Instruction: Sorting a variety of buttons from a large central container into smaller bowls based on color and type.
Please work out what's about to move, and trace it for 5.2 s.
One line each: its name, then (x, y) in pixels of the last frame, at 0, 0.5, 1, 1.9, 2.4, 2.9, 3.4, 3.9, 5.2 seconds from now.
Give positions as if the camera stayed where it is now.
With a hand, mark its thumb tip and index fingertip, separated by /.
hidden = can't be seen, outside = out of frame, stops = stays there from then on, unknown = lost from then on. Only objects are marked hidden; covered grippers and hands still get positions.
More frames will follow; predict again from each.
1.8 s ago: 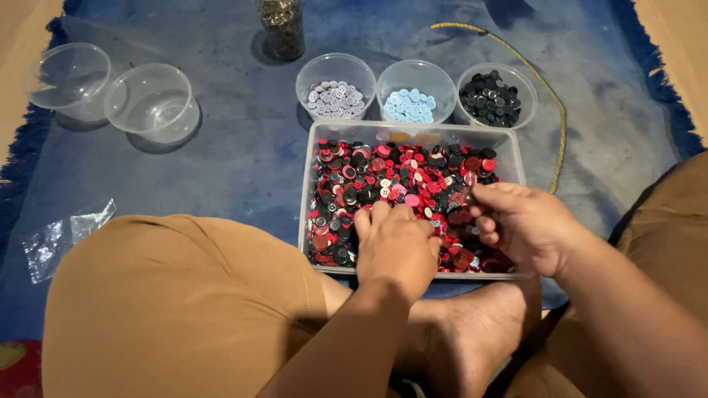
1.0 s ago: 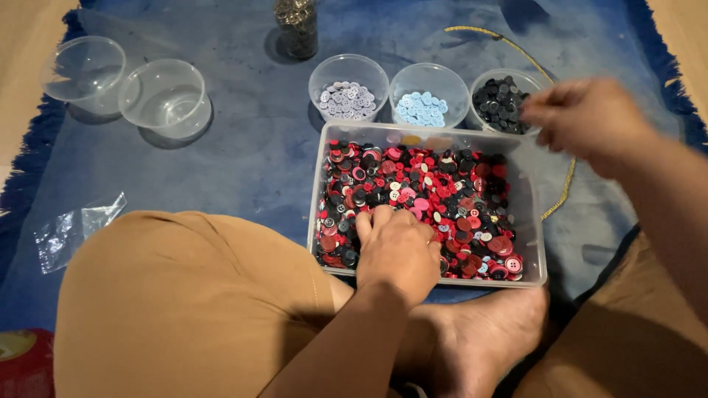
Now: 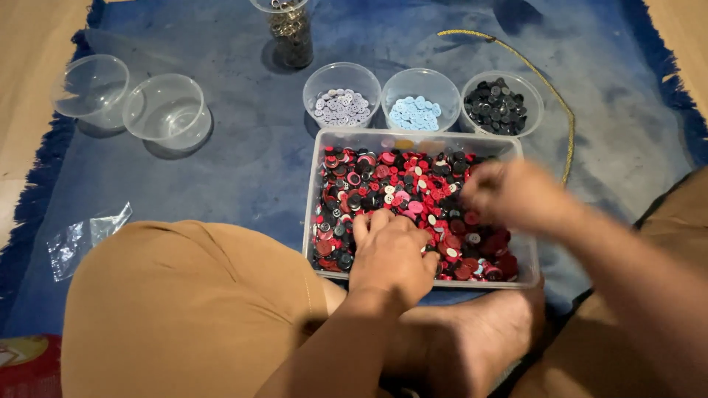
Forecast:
left hand: (431, 255)/(428, 243) (414, 245)/(406, 239) (417, 234)/(410, 211) (412, 232)/(412, 230) (408, 232)/(409, 235) (410, 236)/(411, 241) (409, 231)/(415, 239) (414, 230)/(416, 234) (424, 235)/(417, 234)
right hand: (476, 201)/(468, 200) (450, 222)/(444, 209) (430, 241)/(413, 227) (430, 236)/(419, 229) (436, 234)/(421, 224) (441, 235)/(423, 230) (427, 241)/(417, 233) (424, 242)/(422, 237) (529, 100)/(524, 106)

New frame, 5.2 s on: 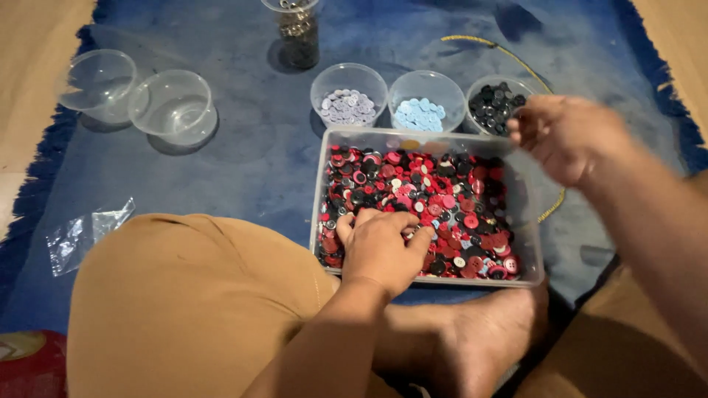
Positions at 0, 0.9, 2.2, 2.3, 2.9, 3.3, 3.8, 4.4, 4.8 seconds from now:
left hand: (426, 231)/(419, 231) (420, 240)/(421, 233) (423, 235)/(420, 247) (423, 236)/(419, 247) (427, 238)/(425, 240) (427, 239)/(424, 238) (430, 240)/(424, 238) (429, 240)/(421, 249) (414, 232)/(417, 243)
right hand: (529, 100)/(524, 106) (464, 226)/(465, 220) (491, 151)/(489, 149) (512, 113)/(511, 108) (466, 211)/(464, 206) (463, 221)/(455, 216) (469, 193)/(470, 198) (503, 130)/(497, 132) (429, 238)/(432, 243)

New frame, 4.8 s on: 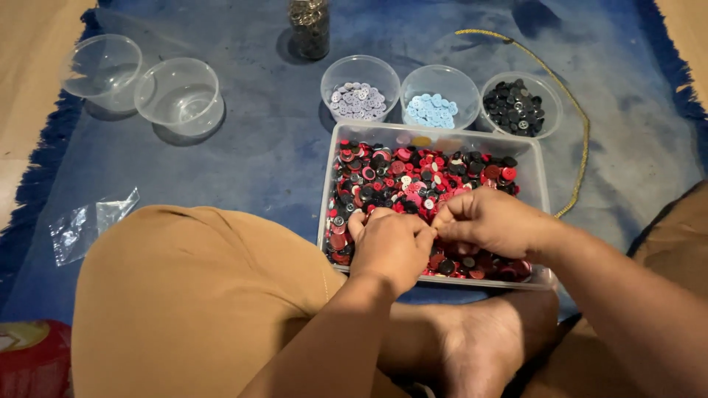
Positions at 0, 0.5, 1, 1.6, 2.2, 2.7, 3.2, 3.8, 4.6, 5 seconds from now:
small red button: hidden hidden hidden hidden hidden hidden hidden hidden (471, 198) (490, 208)
right hand: (440, 236)/(442, 241) (452, 218)/(455, 208) (470, 209)/(475, 206) (442, 233)/(435, 225) (552, 108)/(544, 94) (488, 239)/(488, 232) (485, 202)/(477, 202) (488, 207)/(476, 197) (480, 198)/(467, 203) (491, 192)/(473, 200)

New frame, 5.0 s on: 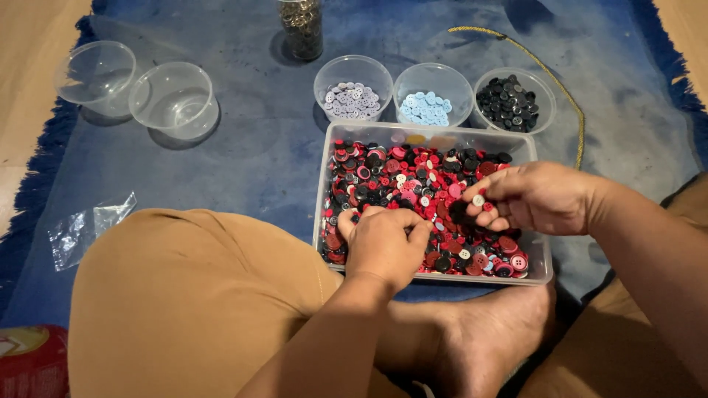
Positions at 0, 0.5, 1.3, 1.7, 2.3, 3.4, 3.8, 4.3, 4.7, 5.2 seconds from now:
right hand: (488, 190)/(471, 198) (483, 195)/(473, 194) (438, 243)/(435, 232) (452, 223)/(451, 218) (560, 84)/(548, 90) (489, 216)/(480, 209) (483, 218)/(486, 216) (491, 192)/(482, 188) (472, 201)/(470, 205) (473, 203)/(462, 203)

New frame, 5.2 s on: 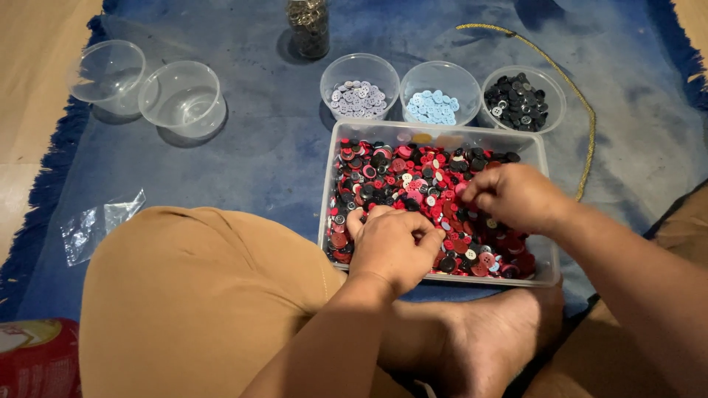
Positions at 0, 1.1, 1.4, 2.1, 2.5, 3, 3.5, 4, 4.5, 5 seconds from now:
bunch of dark buttons: hidden hidden hidden hidden hidden hidden hidden hidden (432, 223) (452, 239)
left hand: (437, 232)/(433, 241) (433, 233)/(430, 248) (435, 234)/(432, 240) (428, 226)/(432, 234) (427, 230)/(431, 240) (437, 237)/(437, 232) (438, 236)/(434, 236) (437, 236)/(434, 234) (433, 234)/(430, 217) (431, 226)/(434, 219)
right hand: (480, 203)/(470, 203) (487, 144)/(486, 138) (454, 215)/(448, 214) (449, 228)/(432, 221) (444, 228)/(438, 228) (466, 204)/(459, 209) (552, 96)/(550, 90) (488, 179)/(477, 164) (446, 228)/(435, 219) (452, 231)/(443, 217)

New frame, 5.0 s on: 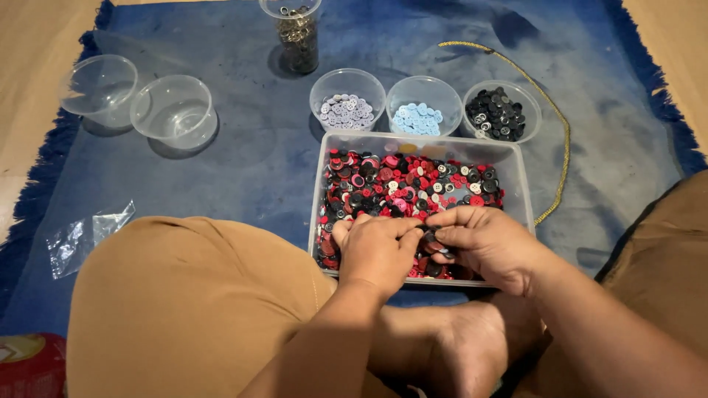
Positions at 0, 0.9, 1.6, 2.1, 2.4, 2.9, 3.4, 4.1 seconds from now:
left hand: (416, 231)/(418, 224) (411, 237)/(418, 242) (417, 238)/(415, 244) (417, 243)/(415, 237) (418, 242)/(419, 235) (413, 239)/(420, 245) (407, 241)/(418, 236) (406, 240)/(418, 233)
right hand: (435, 235)/(427, 222) (436, 248)/(427, 236) (487, 207)/(481, 205) (476, 231)/(465, 231) (467, 222)/(464, 215) (443, 240)/(442, 237) (470, 236)/(465, 224) (475, 203)/(467, 205)

